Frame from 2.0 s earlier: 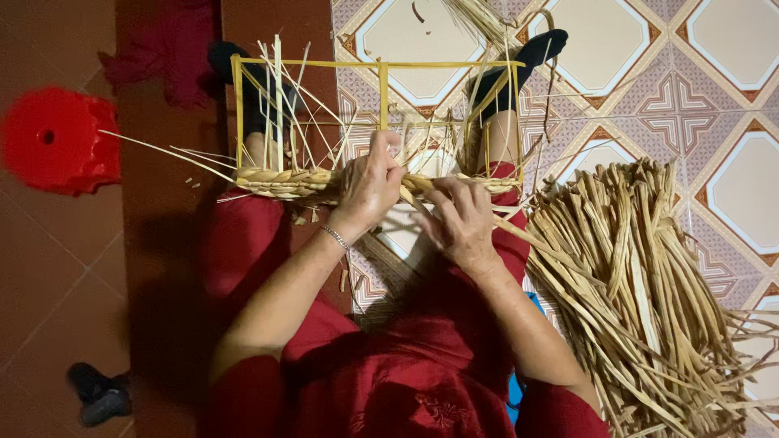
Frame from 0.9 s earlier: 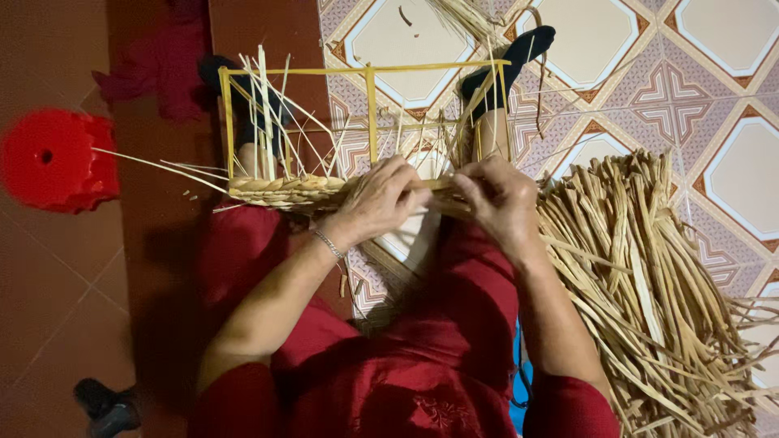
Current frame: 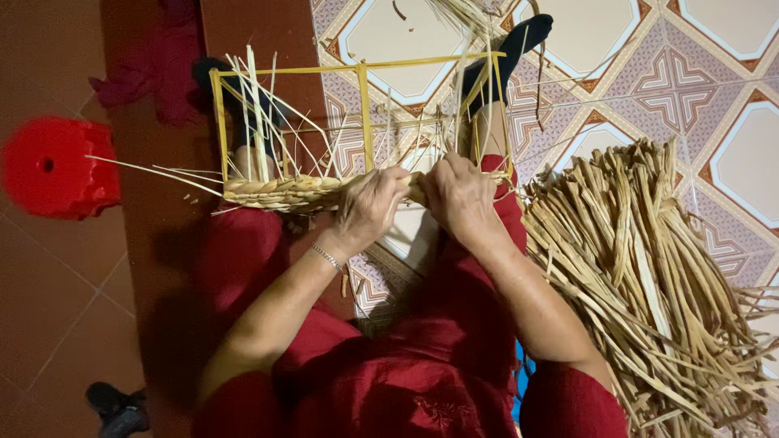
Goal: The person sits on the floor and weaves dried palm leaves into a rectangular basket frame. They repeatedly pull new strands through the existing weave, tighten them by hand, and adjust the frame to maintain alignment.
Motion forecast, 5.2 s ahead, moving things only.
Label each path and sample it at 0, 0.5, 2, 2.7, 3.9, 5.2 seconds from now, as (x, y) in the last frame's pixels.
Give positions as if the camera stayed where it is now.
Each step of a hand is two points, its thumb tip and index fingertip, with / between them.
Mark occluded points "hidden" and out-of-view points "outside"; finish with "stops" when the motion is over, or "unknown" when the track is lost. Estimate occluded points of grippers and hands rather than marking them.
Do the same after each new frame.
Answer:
left hand: (404, 185)/(398, 185) (410, 165)/(407, 139) (424, 201)/(423, 197) (421, 178)/(421, 182) (422, 178)/(420, 179) (442, 181)/(445, 175)
right hand: (421, 176)/(440, 178) (453, 213)/(465, 201) (499, 219)/(497, 205) (443, 178)/(470, 183) (477, 182)/(487, 178) (484, 186)/(494, 186)

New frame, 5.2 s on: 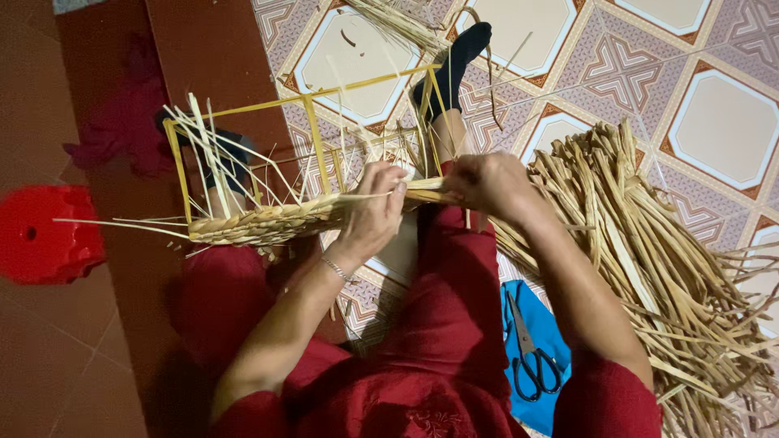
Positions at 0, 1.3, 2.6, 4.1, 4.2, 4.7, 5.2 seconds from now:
long dried palm leaf strand: hidden hidden (616, 250) (514, 199) (517, 195) (536, 210) (560, 206)
left hand: (404, 185)/(406, 178) (391, 167)/(388, 156) (394, 176)/(392, 167) (397, 208)/(396, 206) (396, 205)/(394, 204) (394, 176)/(385, 137) (403, 199)/(417, 171)
right hand: (443, 184)/(454, 182) (535, 274)/(534, 256) (573, 199)/(584, 199) (411, 189)/(424, 186) (410, 184)/(424, 186) (431, 207)/(444, 189) (472, 195)/(474, 183)

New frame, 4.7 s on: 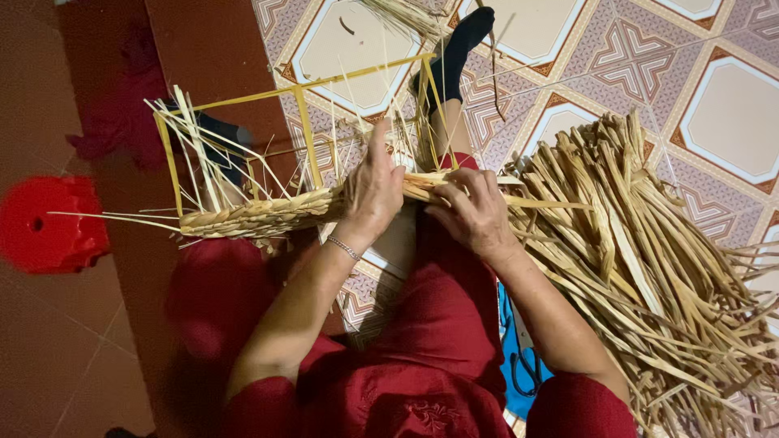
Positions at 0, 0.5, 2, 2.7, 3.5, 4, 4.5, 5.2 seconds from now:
long dried palm leaf strand: (536, 203) (560, 199) (545, 214) (583, 164) (604, 139) (546, 145) (572, 196) (556, 167)
left hand: (391, 169)/(380, 129) (399, 192)/(413, 164) (417, 160)/(419, 135) (424, 195)/(431, 176) (429, 189)/(430, 182) (420, 174)/(417, 174) (431, 155)/(425, 111) (433, 153)/(434, 149)
right hand: (427, 201)/(439, 183) (467, 189)/(469, 177) (451, 195)/(454, 178) (470, 171)/(469, 153) (462, 173)/(465, 157) (451, 161)/(467, 157) (462, 198)/(475, 176) (452, 202)/(461, 196)

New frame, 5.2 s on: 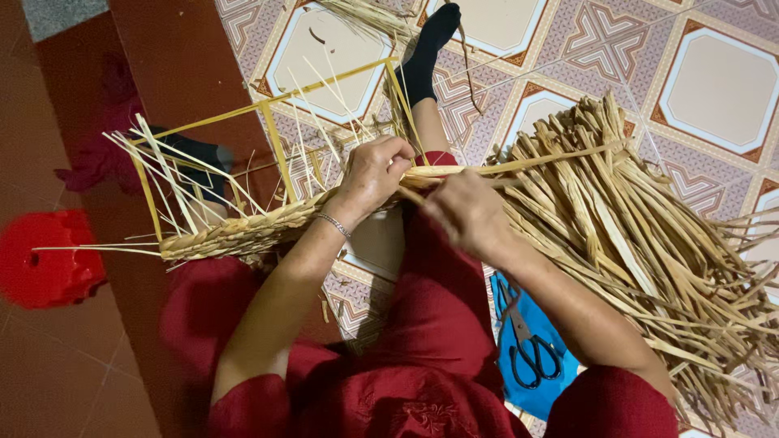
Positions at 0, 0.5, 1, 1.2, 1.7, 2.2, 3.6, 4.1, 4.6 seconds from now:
yellow rectangular basket frame with partial weave: (280, 168) (279, 170) (283, 169) (278, 175) (279, 179) (280, 177) (282, 168) (289, 164) (299, 160)
long dried palm leaf strand: (529, 162) (535, 145) (537, 133) (532, 152) (527, 147) (525, 145) (519, 143) (526, 143) (519, 156)
left hand: (408, 159)/(408, 154) (408, 187)/(413, 175) (411, 163)/(404, 165) (404, 163)/(400, 154) (408, 171)/(410, 164) (447, 202)/(419, 185) (348, 200)/(346, 201) (289, 202)/(291, 198) (291, 202)/(290, 187)
right hand: (430, 206)/(439, 199) (455, 171)/(455, 171) (455, 139)/(446, 138) (431, 166)/(429, 167) (423, 166)/(410, 145) (423, 163)/(413, 143) (459, 141)/(446, 137) (490, 153)/(491, 145) (531, 150)/(527, 147)

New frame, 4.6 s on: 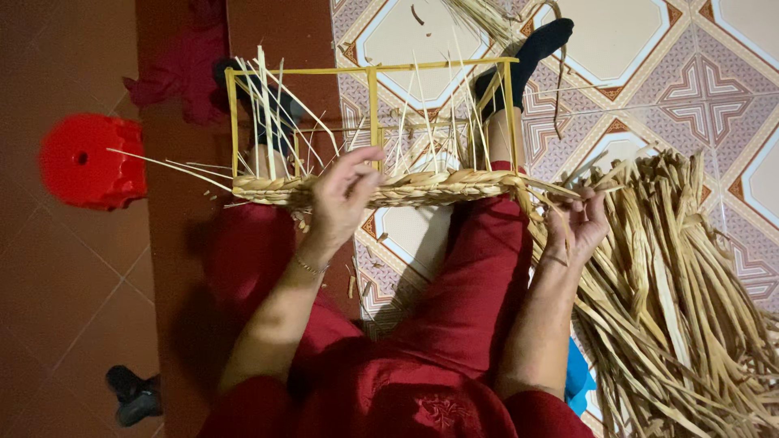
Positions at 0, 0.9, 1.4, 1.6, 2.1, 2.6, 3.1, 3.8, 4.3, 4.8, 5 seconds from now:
yellow rectangular basket frame with partial weave: (374, 137) (390, 134) (379, 147) (391, 151) (378, 150) (400, 137) (438, 93) (475, 134) (472, 134) (468, 142) (470, 136)
long dried palm leaf strand: (590, 195) (571, 232) (559, 255) (569, 260) (564, 255) (537, 189) (491, 192) (496, 225) (458, 332) (440, 362) (403, 377)
left hand: (372, 172)/(376, 158) (442, 193)/(452, 185) (491, 177)/(489, 187) (504, 178)/(503, 190) (516, 170)/(496, 175) (454, 111)/(437, 130) (339, 147)/(343, 151) (362, 217)/(370, 189) (371, 221)/(391, 203) (372, 227)/(390, 209) (370, 233)/(385, 220)
right hand: (606, 192)/(601, 188) (624, 242)/(632, 239) (530, 210)/(522, 214) (551, 197)/(555, 197) (537, 196)/(530, 200) (543, 198)/(537, 204) (532, 198)/(548, 192) (554, 232)/(565, 233) (513, 413)/(501, 388) (428, 244)/(438, 225) (424, 251)/(422, 248)

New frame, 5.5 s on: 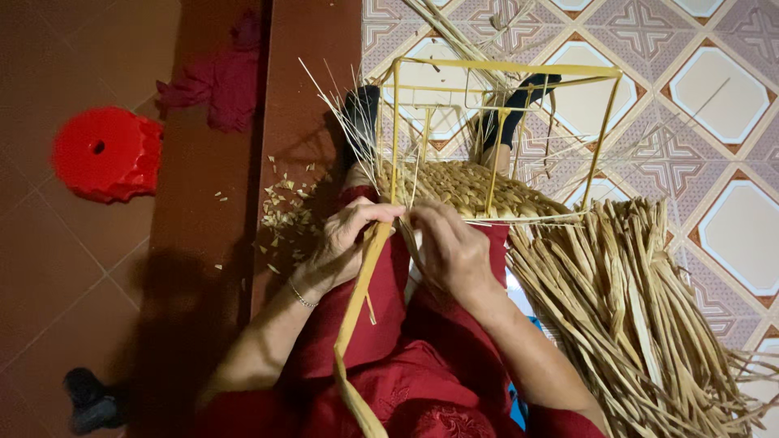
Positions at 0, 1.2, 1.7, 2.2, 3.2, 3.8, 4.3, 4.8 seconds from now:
long dried palm leaf strand: (342, 347) (340, 331) (597, 160) (554, 205) (529, 340) (539, 187) (514, 326) (533, 202)
left hand: (389, 228)/(388, 216) (388, 231)/(392, 217) (405, 212)/(409, 202) (407, 224)/(405, 217) (389, 237)/(386, 232) (392, 235)/(385, 233) (405, 237)/(403, 211) (392, 234)/(389, 220)
right hand: (427, 224)/(421, 212) (413, 214)/(414, 207) (421, 236)/(415, 222) (441, 203)/(449, 196) (421, 280)/(416, 264) (430, 217)/(436, 215) (402, 240)/(410, 241) (437, 219)/(449, 209)

